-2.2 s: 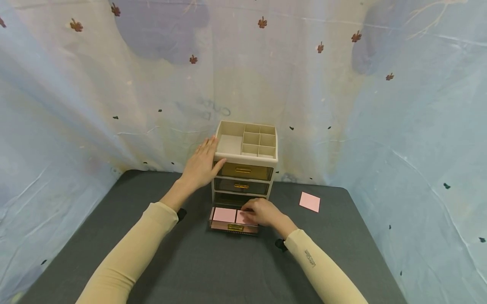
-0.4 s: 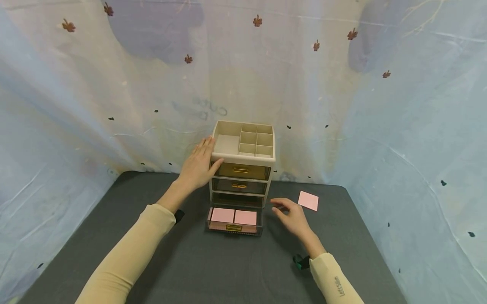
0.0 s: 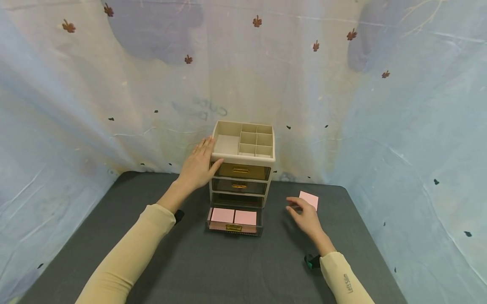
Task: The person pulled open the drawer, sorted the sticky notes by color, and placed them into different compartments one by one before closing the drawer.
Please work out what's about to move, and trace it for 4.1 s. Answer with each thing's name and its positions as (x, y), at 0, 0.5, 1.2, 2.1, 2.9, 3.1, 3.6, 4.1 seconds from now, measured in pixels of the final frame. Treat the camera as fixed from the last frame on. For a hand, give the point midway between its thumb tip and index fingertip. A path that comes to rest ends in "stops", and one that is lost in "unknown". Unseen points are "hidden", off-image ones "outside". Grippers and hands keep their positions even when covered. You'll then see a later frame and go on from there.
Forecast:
right hand: (284, 205) (299, 202) (308, 198) (307, 200) (307, 201) (309, 200) stops

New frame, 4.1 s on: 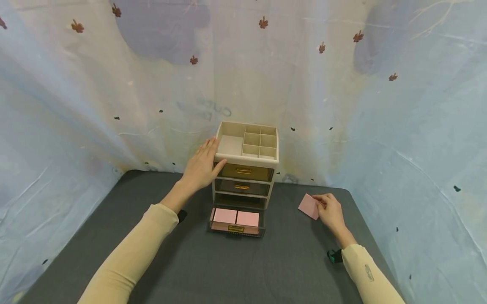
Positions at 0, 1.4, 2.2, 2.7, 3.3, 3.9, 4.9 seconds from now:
pink sticky note pad: (310, 207) (295, 199) (277, 198) (265, 200) (251, 207) (242, 214) (236, 217)
right hand: (314, 200) (299, 193) (281, 192) (268, 193) (253, 199) (240, 208) (234, 210)

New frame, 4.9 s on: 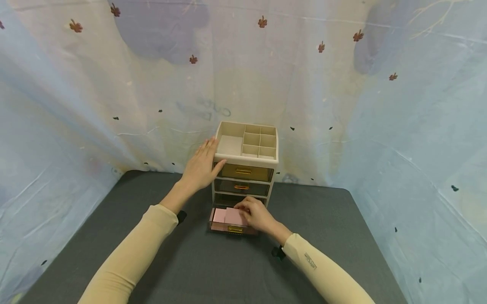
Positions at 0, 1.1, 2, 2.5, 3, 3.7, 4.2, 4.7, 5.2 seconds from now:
right hand: (234, 211) (234, 212) (236, 212) (233, 208) (235, 210) (225, 234) (225, 237) (229, 232) (229, 231)

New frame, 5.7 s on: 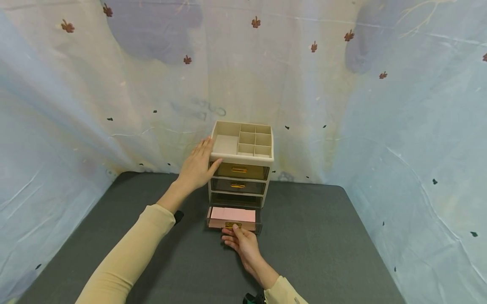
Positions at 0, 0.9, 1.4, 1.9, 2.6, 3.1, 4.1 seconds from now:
translucent drawer with gold handle: (234, 219) (234, 214) (235, 210) (235, 206) (235, 201) stops
right hand: (227, 228) (228, 222) (228, 217) (229, 212) (230, 206) (230, 202) (237, 203)

